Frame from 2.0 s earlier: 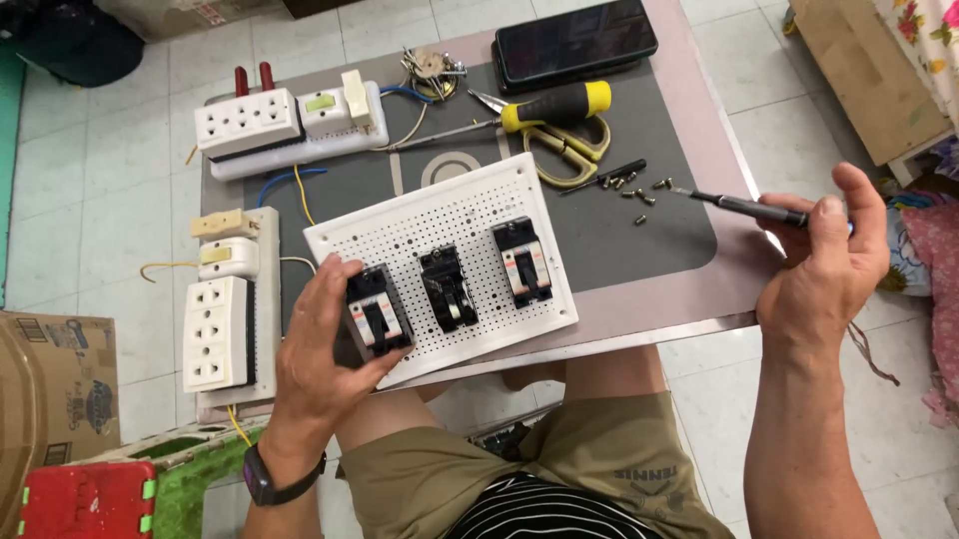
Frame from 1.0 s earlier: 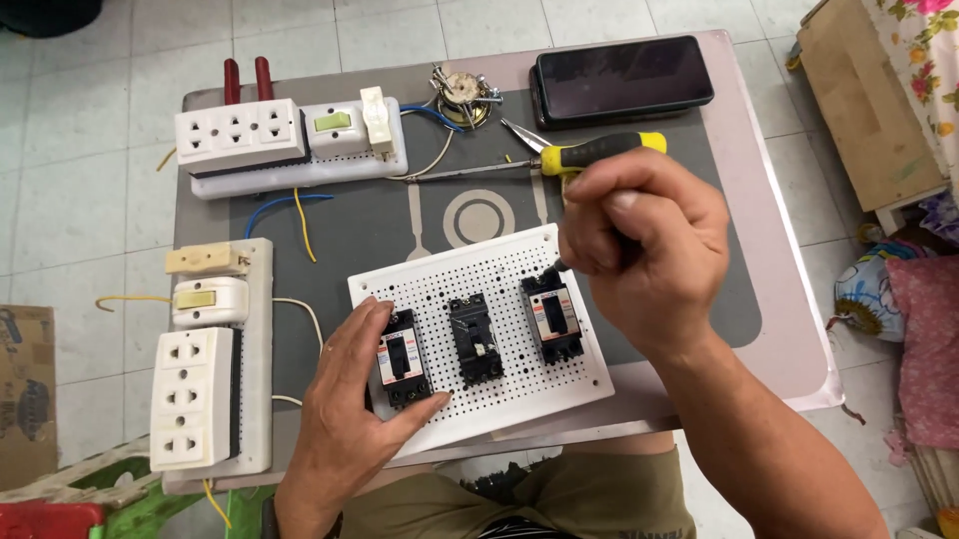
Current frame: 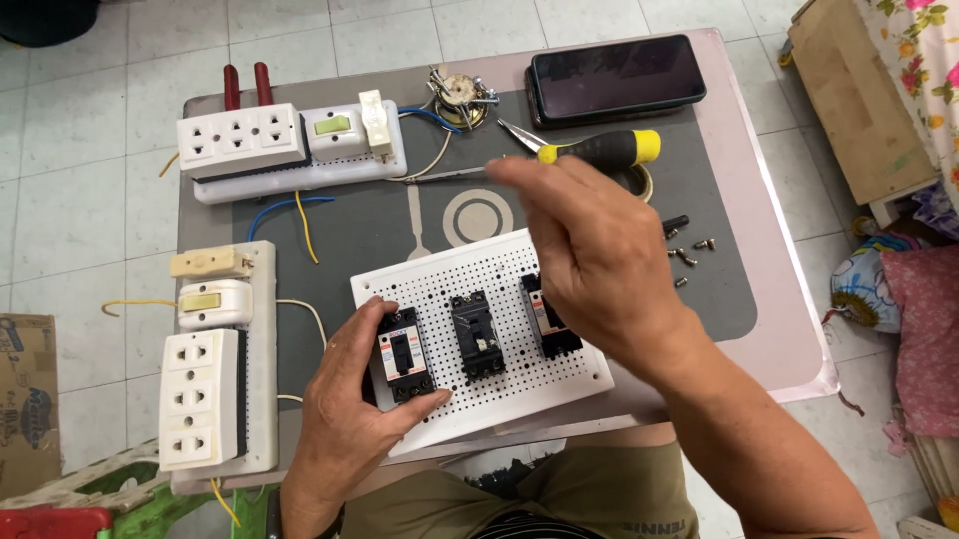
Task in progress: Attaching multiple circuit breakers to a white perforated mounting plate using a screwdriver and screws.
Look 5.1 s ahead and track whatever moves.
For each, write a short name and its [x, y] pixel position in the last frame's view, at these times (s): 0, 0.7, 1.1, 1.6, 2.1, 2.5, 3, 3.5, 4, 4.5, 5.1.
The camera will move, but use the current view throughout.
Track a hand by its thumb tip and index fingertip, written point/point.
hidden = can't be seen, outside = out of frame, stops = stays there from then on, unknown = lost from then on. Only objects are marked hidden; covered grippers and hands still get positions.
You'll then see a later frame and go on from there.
black precision screwdriver with blue cap: hidden hidden [554, 234] hidden hidden hidden hidden hidden hidden [541, 252] [541, 297]
left hand: [442, 395]/[379, 300] [440, 397]/[383, 304] [440, 397]/[382, 303] [442, 397]/[382, 303] [443, 398]/[380, 302] [442, 398]/[376, 301] [442, 398]/[378, 301] [435, 396]/[380, 304] [436, 394]/[381, 302] [435, 395]/[380, 304] [518, 434]/[483, 389]
right hand: [533, 193]/[497, 167] [530, 226]/[544, 228] [518, 224]/[547, 227] [526, 245]/[489, 231] [530, 242]/[501, 219] [530, 220]/[517, 206] [530, 230]/[507, 211] [535, 238]/[496, 201] [546, 242]/[516, 215] [499, 240]/[532, 228] [537, 220]/[521, 219]

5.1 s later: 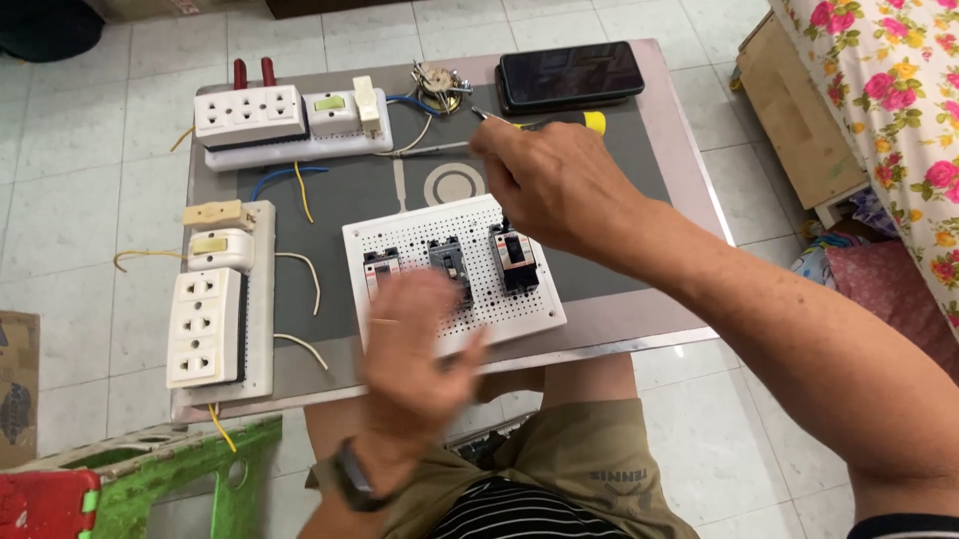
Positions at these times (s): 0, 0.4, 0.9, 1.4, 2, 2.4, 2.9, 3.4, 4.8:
black precision screwdriver with blue cap: [505, 219] hidden hidden hidden hidden hidden [504, 180] [514, 183] [513, 182]
left hand: [486, 325]/[457, 289] [550, 312]/[546, 279] [545, 312]/[528, 289] [546, 309]/[525, 289] [539, 308]/[524, 289] stops
right hand: [501, 154]/[488, 152] [489, 151]/[494, 151] [486, 161]/[473, 154] [496, 172]/[474, 150] [500, 172]/[480, 141] [502, 168]/[483, 139] [484, 165]/[488, 145] [513, 182]/[482, 141] [511, 172]/[480, 132]

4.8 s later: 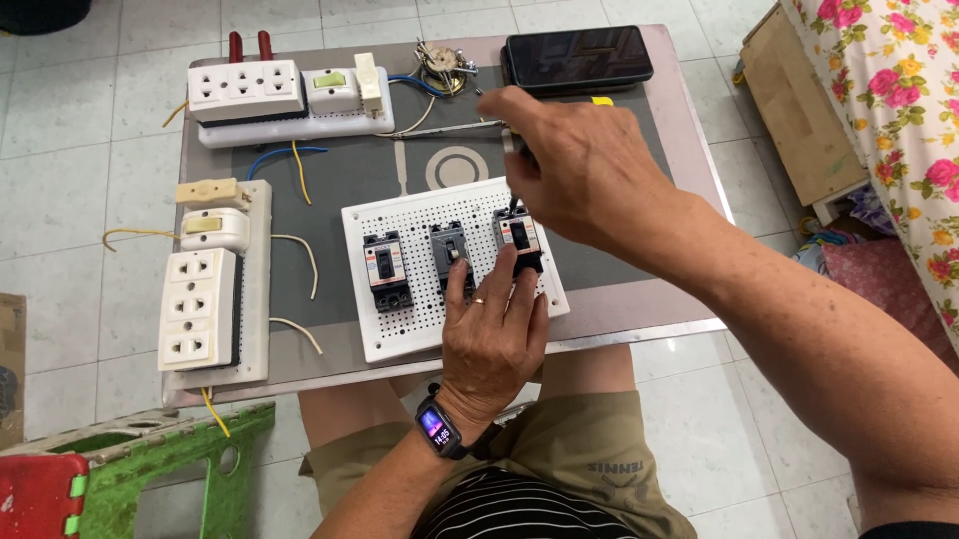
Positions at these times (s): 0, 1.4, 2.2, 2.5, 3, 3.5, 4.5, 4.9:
black precision screwdriver with blue cap: [523, 162] [581, 228] [542, 252] hidden hidden hidden hidden hidden
left hand: [540, 292]/[532, 275] [509, 281]/[510, 255] [505, 291]/[520, 259] [499, 290]/[512, 255] [500, 289]/[516, 245] [497, 289]/[511, 258] stops
right hand: [521, 151]/[490, 108] [544, 211]/[540, 176] [492, 268]/[466, 273] [514, 205]/[478, 188] [503, 204]/[514, 193] [499, 218]/[538, 233] [523, 236]/[507, 221] [533, 241]/[511, 235]

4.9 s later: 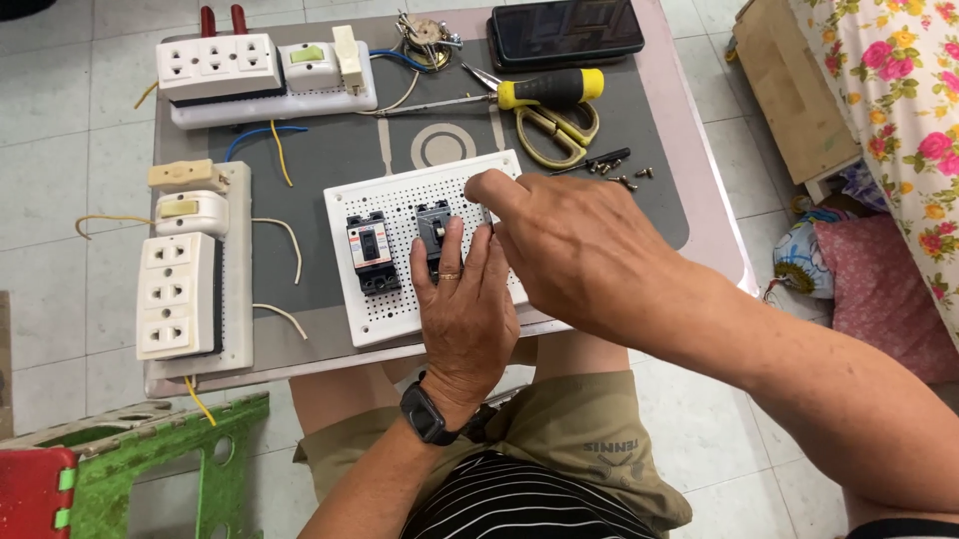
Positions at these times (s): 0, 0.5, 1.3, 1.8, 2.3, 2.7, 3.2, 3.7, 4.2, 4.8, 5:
right hand: [522, 219]/[500, 213] [497, 222]/[513, 215] [503, 211]/[514, 203] [516, 199]/[530, 219] [522, 210]/[512, 213] [537, 208]/[518, 213] [530, 220]/[495, 204] [489, 226]/[513, 200] [531, 206]/[502, 186] [508, 212]/[495, 192] [529, 233]/[467, 209]

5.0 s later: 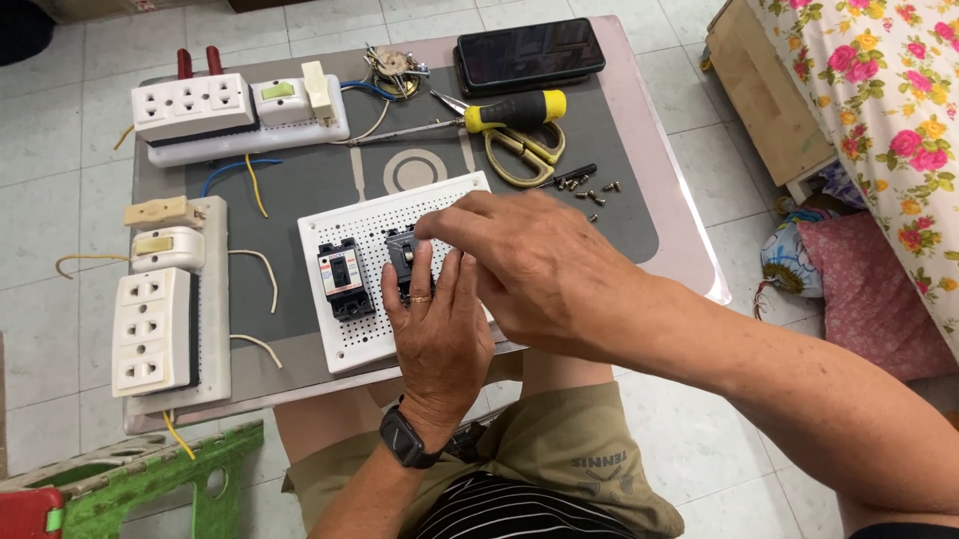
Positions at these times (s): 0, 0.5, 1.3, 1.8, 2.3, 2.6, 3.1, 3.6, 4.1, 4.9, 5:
black precision screwdriver with blue cap: hidden hidden hidden hidden hidden [555, 221] [658, 246] [666, 259] [665, 252] [465, 261] [420, 272]
black circuit breaker with white label: hidden hidden [470, 259] [466, 259] [474, 245] [488, 233] [520, 197] [641, 101] [628, 109] stops
left hand: [467, 286]/[468, 255] [463, 287]/[465, 265] [481, 261]/[496, 212] [491, 266]/[490, 234] [498, 271]/[502, 191] [504, 268]/[492, 181] [543, 238]/[534, 142] [660, 129]/[654, 55] [675, 71]/outside [393, 305]/[344, 241] [391, 305]/[343, 242]
right hand: [483, 254]/[422, 234] [464, 233]/[487, 242] [499, 237]/[474, 223] [474, 235]/[471, 205] [506, 246]/[457, 204] [536, 211]/[508, 175] [699, 235]/[693, 218] [692, 243]/[686, 232] [697, 239]/[694, 219] [513, 218]/[509, 227] [474, 237]/[447, 245]

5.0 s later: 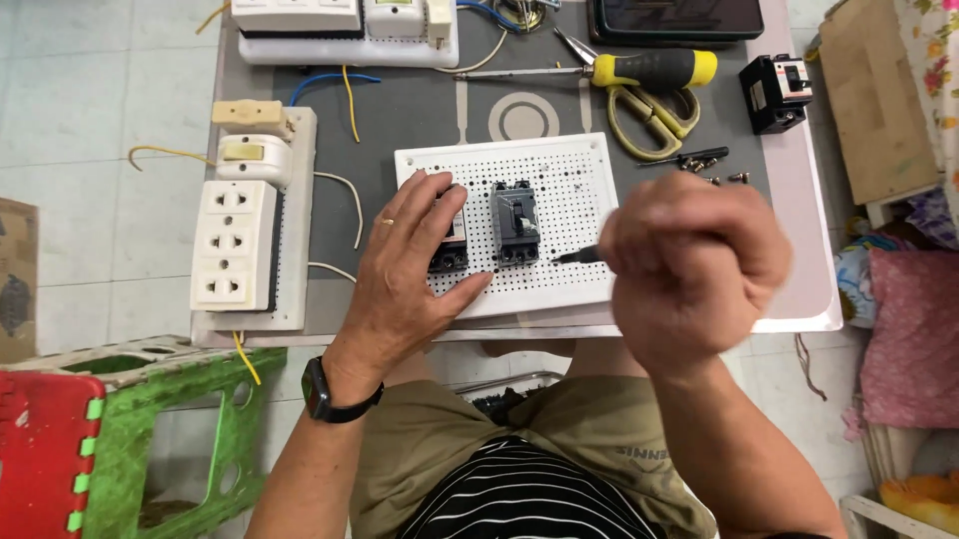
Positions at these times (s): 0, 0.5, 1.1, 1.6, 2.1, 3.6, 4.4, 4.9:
black precision screwdriver with blue cap: [590, 255] [532, 245] hidden hidden [551, 192] hidden hidden hidden
left hand: [487, 270]/[460, 193] [483, 267]/[460, 198] [477, 263]/[461, 192] [480, 262]/[458, 196] [475, 264]/[459, 197] [483, 269]/[455, 195] [507, 306]/[443, 176] [507, 300]/[439, 177]
right hand: [666, 225]/[645, 232] [571, 223]/[555, 226] [504, 223]/[476, 216] [472, 145]/[445, 134] [514, 163]/[543, 151] [533, 225]/[481, 192] [529, 227]/[483, 196] [482, 231]/[504, 219]

